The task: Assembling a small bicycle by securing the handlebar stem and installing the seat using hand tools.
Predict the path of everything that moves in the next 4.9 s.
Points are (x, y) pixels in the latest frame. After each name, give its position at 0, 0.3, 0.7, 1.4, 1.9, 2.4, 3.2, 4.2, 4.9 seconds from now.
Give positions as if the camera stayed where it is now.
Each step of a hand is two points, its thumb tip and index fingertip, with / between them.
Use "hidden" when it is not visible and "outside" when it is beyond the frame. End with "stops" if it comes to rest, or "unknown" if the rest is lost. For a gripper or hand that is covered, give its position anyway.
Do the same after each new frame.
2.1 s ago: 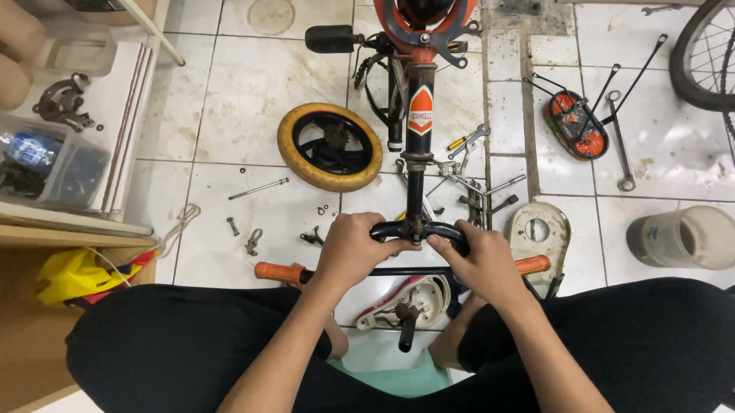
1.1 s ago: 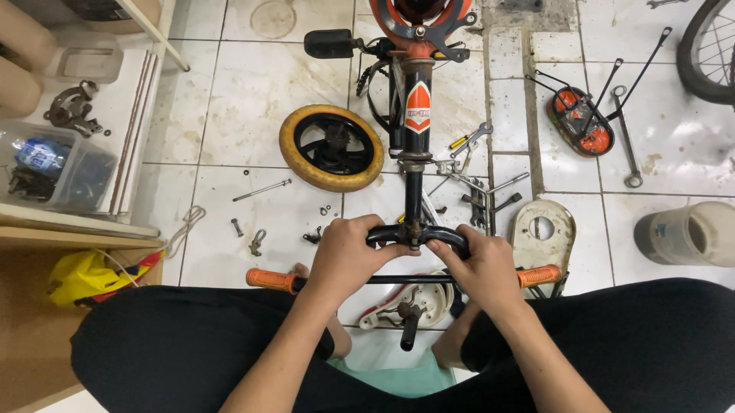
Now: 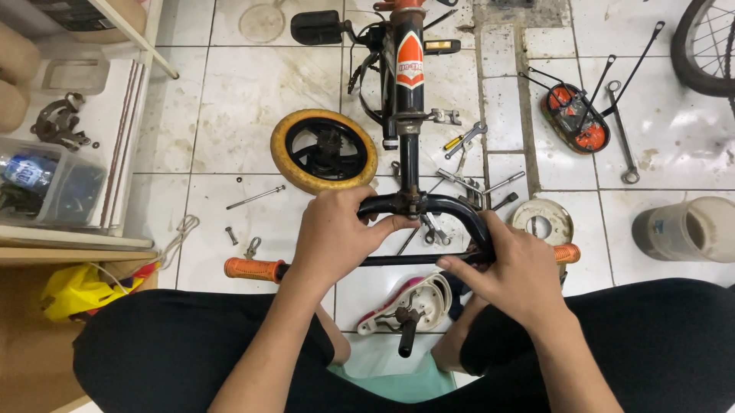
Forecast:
small black bicycle frame with handlebar: (409, 103) (410, 99) (409, 98) (407, 100) (406, 103) (405, 95) (415, 81) (405, 46) (424, 38)
left hand: (420, 219)/(378, 222) (419, 216)/(380, 219) (411, 225)/(386, 196) (409, 220)/(409, 183) (411, 218)/(401, 194) (363, 268)/(342, 177) (370, 204)/(343, 165) (364, 163)/(324, 113) (361, 174)/(331, 135)
right hand: (440, 261)/(476, 231) (459, 264)/(486, 240) (460, 263)/(483, 241) (457, 264)/(481, 242) (459, 255)/(480, 245) (452, 235)/(483, 234) (477, 223)/(500, 215) (384, 151)/(416, 129) (390, 117)/(396, 125)

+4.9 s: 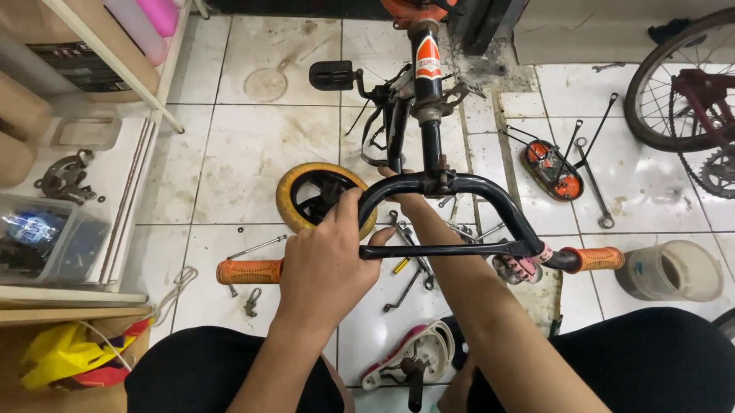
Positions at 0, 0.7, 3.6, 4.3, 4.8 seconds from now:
small black bicycle frame with handlebar: (425, 109) (456, 92) (406, 125) (399, 132) (400, 148)
left hand: (384, 230)/(357, 196) (404, 166)/(369, 167) (403, 79)/(394, 41) (392, 194)/(390, 198) (387, 211)/(388, 218)
right hand: (390, 171)/(394, 179) (399, 183)/(401, 195) (397, 148)/(423, 180) (411, 201)/(415, 205) (410, 218)/(417, 222)

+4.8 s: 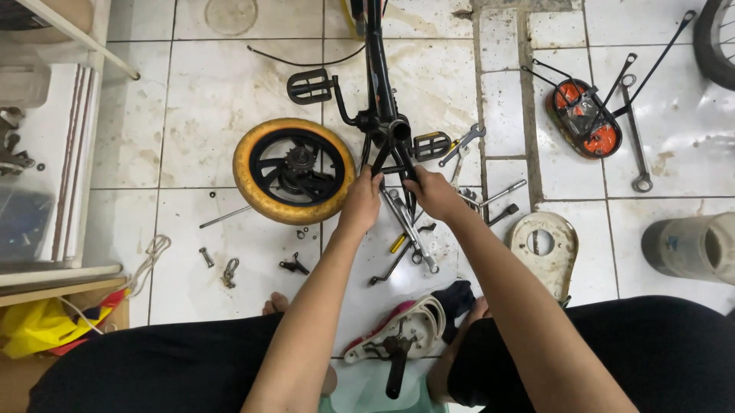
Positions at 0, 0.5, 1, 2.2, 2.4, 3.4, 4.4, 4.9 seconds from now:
small black bicycle frame with handlebar: (382, 101) (386, 127) (384, 137) (381, 151) stops
pink bicycle seat with post: (399, 332) (399, 332) (399, 332) (417, 337) (417, 338) (396, 288) (428, 252) (439, 243)
left hand: (375, 175)/(378, 181) (376, 205)/(373, 204) (371, 253)/(361, 224) (399, 331)/(396, 306) (400, 329)/(392, 318) (395, 274)/(408, 274) (369, 294)/(357, 240) (376, 303)/(367, 237)
right hand: (404, 182)/(414, 186) (403, 213)/(413, 216) (404, 223)/(413, 226) (414, 301)/(421, 295) (416, 301)/(422, 297) (406, 248)/(387, 256) (443, 227)/(434, 227) (462, 210)/(446, 211)

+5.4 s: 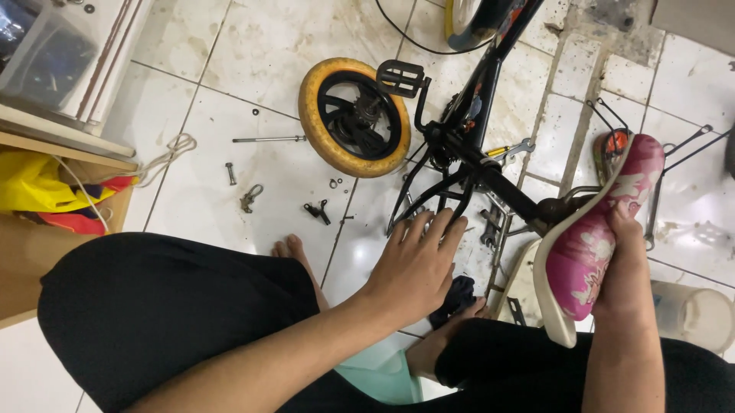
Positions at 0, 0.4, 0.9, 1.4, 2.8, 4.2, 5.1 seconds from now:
small black bicycle frame with handlebar: (473, 115) (478, 114) (487, 105) stops
pink bicycle seat with post: (597, 235) (604, 230) (590, 219) (589, 217) (585, 214) (574, 228) (580, 221)
left hand: (447, 264)/(458, 219) (463, 260)/(469, 232) (545, 318)/(539, 259) (551, 334)/(555, 293) (547, 306)/(526, 262) (591, 260)/(531, 168) (567, 244)/(540, 165)
right hand: (621, 212)/(588, 199) (635, 196)/(608, 206) (586, 183)/(587, 194) (597, 173)/(592, 188) (577, 166)/(579, 188) (566, 186)/(559, 199) outside

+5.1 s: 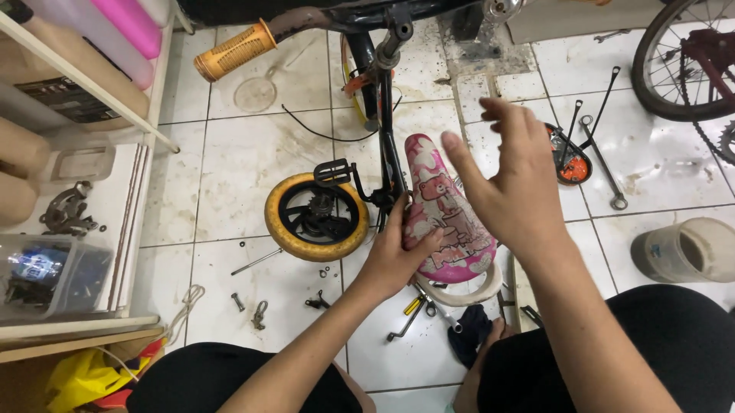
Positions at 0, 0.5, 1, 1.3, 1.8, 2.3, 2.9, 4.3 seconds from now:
pink bicycle seat with post: (446, 218) (424, 229) (405, 227) (410, 219) (407, 223) (411, 224) (412, 223) (407, 215)
left hand: (437, 238)/(409, 195) (403, 230)/(382, 193) (323, 229)/(323, 216) (320, 234)/(319, 217) (345, 241)/(340, 235) (352, 250)/(352, 236) (389, 223)/(389, 212) (406, 273)/(381, 222)
right hand: (446, 139)/(483, 103) (400, 171)/(423, 124) (379, 183)/(400, 140) (403, 160)/(436, 119) (387, 178)/(419, 142) (393, 179)/(423, 139) (387, 175)/(432, 137) (384, 208)/(424, 161)

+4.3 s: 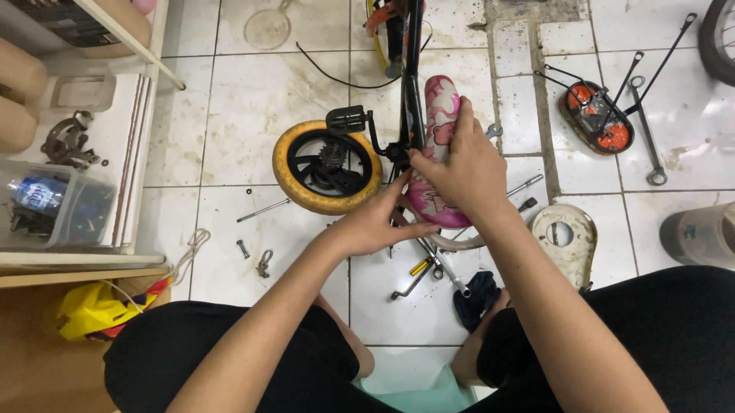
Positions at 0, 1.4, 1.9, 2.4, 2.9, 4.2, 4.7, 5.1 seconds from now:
small black bicycle frame with handlebar: (411, 109) (411, 109) (411, 109) (411, 109) (411, 109) (432, 79) (434, 87) (435, 91)
pink bicycle seat with post: (439, 166) (469, 178) stops
long steel stem bolt: (263, 210) hidden (299, 230) (395, 167) hidden outside outside outside
left hand: (434, 229)/(409, 172) (309, 214)/(313, 208) (293, 203)/(286, 207) (398, 155)/(396, 149) (419, 132)/(407, 110) outside outside (373, 4)/outside
right hand: (415, 156)/(466, 104) (314, 207)/(316, 198) (329, 220)/(330, 210) (398, 181)/(411, 159) (423, 148)/(412, 141) outside outside outside

